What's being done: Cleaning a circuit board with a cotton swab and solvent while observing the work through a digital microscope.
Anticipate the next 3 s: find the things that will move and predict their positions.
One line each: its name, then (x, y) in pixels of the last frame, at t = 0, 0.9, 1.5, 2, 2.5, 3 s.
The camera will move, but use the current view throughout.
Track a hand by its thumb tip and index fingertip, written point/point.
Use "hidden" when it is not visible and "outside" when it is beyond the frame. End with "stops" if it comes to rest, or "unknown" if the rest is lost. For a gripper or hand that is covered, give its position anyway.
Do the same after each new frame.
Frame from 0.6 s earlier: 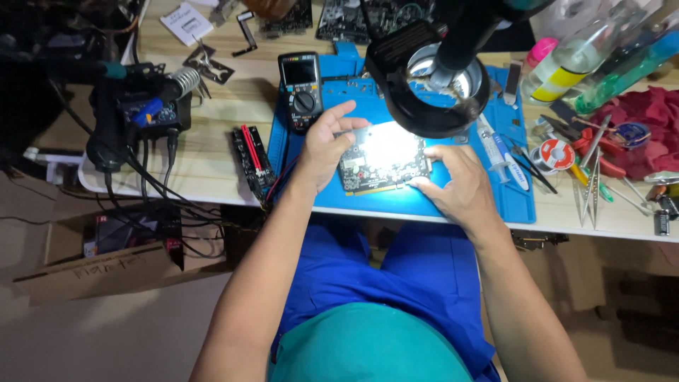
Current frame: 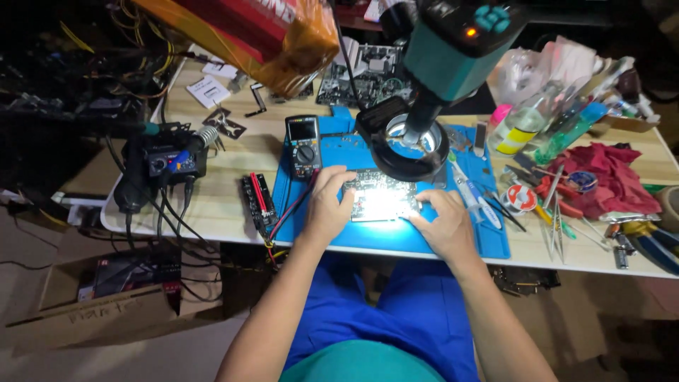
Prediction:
left hand: (351, 191)/(355, 175) (368, 218)/(343, 181) (364, 215)/(344, 183) (363, 212)/(345, 183) (361, 210)/(345, 185) (357, 210)/(344, 182)

